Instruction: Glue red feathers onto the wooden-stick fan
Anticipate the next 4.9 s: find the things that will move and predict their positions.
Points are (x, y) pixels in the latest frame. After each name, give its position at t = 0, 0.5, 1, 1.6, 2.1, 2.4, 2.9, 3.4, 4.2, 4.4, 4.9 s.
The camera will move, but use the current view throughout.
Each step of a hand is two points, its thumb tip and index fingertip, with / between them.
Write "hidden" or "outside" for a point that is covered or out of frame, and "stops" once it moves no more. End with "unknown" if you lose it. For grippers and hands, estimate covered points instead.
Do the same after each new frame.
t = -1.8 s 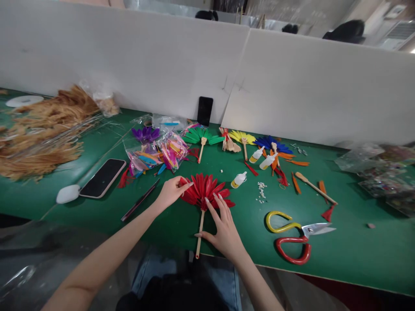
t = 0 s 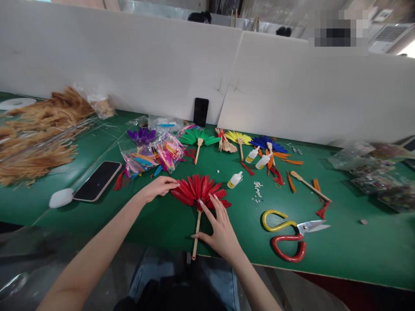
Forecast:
left hand: (182, 185)/(181, 187) (181, 188)/(180, 189) (185, 186)/(179, 192) (187, 186)/(181, 191) (188, 186)/(181, 191) (188, 186)/(181, 191) (188, 187)/(181, 191) (183, 182)/(176, 184) (178, 178)/(190, 186) (185, 184)/(196, 191) (177, 203)/(188, 209)

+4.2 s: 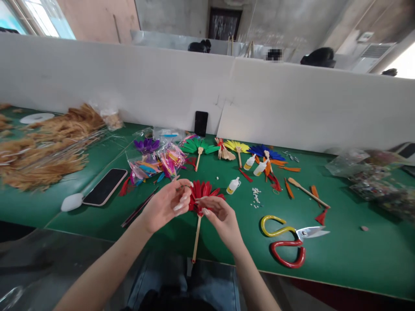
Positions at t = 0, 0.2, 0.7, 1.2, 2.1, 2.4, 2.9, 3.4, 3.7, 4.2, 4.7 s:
left hand: (180, 180)/(190, 187) (186, 185)/(196, 192) (179, 202)/(188, 208) (158, 236)/(164, 228) (162, 233)/(165, 225) (163, 234)/(164, 226) (160, 233)/(166, 227) (169, 225)/(169, 220) (199, 237)/(192, 241) (199, 227)/(196, 228) (204, 231)/(204, 208)
right hand: (204, 211)/(206, 202) (201, 216)/(205, 201) (203, 230)/(209, 217) (215, 244)/(212, 242) (222, 244)/(217, 250) (218, 245)/(215, 250) (223, 235)/(217, 240) (231, 224)/(228, 228) (230, 224)/(228, 228) (234, 223)/(228, 229) (235, 223)/(232, 228)

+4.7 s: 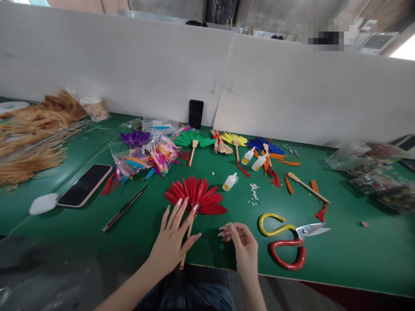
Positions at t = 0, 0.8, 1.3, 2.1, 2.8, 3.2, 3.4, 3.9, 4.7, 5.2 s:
clear bag of multicolored feathers: (161, 154) (161, 154) (161, 154) (157, 150) (173, 153) (173, 152) (173, 151) (186, 151) (196, 171) (196, 176)
left hand: (196, 234)/(197, 209) (167, 221)/(166, 204) (142, 166)/(138, 154) (154, 148)/(142, 135) (167, 152)/(153, 138) (165, 151)/(147, 137) (165, 151)/(145, 137) (181, 162)/(167, 150) (176, 164)/(178, 172) (180, 182)/(177, 183)
right hand: (231, 225)/(228, 229) (219, 229)/(218, 236) (203, 209)/(203, 219) (190, 169)/(191, 174) (198, 164)/(198, 171) (196, 166)/(196, 172) (200, 163)/(198, 166) (219, 163)/(214, 167) (223, 168)/(219, 172) (221, 165)/(219, 170)

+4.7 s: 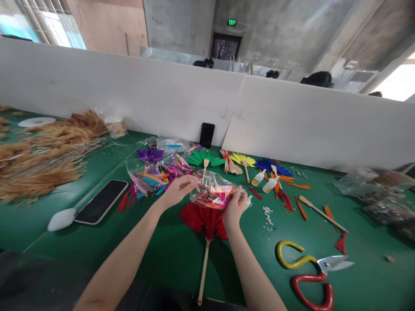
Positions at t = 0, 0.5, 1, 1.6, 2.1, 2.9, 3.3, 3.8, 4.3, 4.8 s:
clear bag of multicolored feathers: (213, 191) (213, 196) (213, 196) (213, 193) (217, 193) (153, 175) stops
single red feather: hidden hidden hidden (192, 174) (234, 210) (195, 200) (245, 258) (251, 230) (231, 216) (232, 213)
left hand: (198, 185)/(198, 191) (201, 202)/(196, 203) (198, 198)/(194, 203) (176, 167)/(180, 171) (206, 187)/(207, 194) (162, 205)/(166, 203) (212, 267)/(223, 267) (200, 249)/(206, 232) (211, 258)/(211, 227) (213, 262)/(212, 229)
right hand: (240, 189)/(235, 193) (239, 186)/(235, 191) (240, 187)/(235, 191) (237, 188)/(233, 193) (237, 188)/(232, 193) (255, 272)/(248, 275) (245, 262)/(235, 266) (246, 223)/(246, 234) (224, 212)/(228, 218) (226, 211)/(230, 210)

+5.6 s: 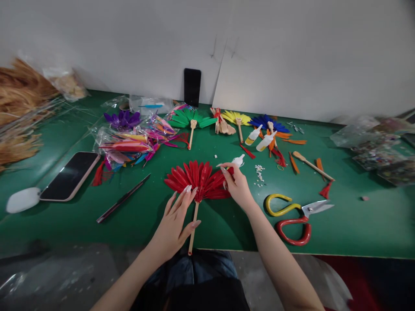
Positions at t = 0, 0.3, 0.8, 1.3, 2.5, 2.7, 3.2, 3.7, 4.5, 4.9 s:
left hand: (198, 220)/(194, 191) (198, 220)/(194, 191) (197, 223)/(193, 192) (202, 227)/(199, 195) (206, 229)/(205, 197) (206, 228)/(204, 197) (198, 220)/(193, 190) (159, 206)/(157, 185) (159, 209)/(163, 198) (178, 211)/(176, 197)
right hand: (223, 169)/(219, 168) (222, 170)/(219, 168) (222, 169)/(220, 168) (214, 171)/(214, 167) (251, 186)/(250, 180) (252, 189)/(250, 183) (252, 191)/(250, 185) (231, 204)/(230, 200) (232, 194)/(228, 195) (238, 192)/(235, 192)

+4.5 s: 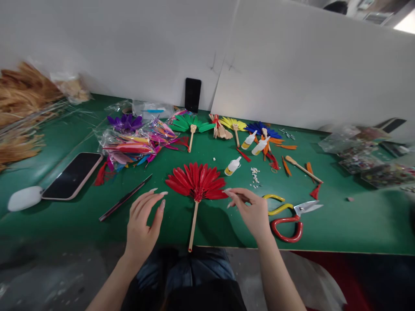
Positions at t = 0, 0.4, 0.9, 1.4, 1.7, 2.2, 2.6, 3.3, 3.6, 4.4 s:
left hand: (162, 206)/(166, 196) (180, 208)/(178, 196) (189, 206)/(191, 197) (205, 199)/(212, 189) (199, 203)/(207, 196) (197, 203)/(205, 197) (190, 192)/(198, 186) (199, 207)/(209, 202) (196, 204)/(207, 198) (129, 232)/(148, 225)
right hand: (230, 192)/(227, 194) (235, 191)/(233, 191) (225, 196)/(222, 189) (235, 189)/(206, 196) (234, 191)/(202, 197) (226, 187)/(193, 192) (230, 186)/(198, 193) (227, 188)/(194, 196) (230, 189)/(195, 200) (233, 195)/(211, 204)

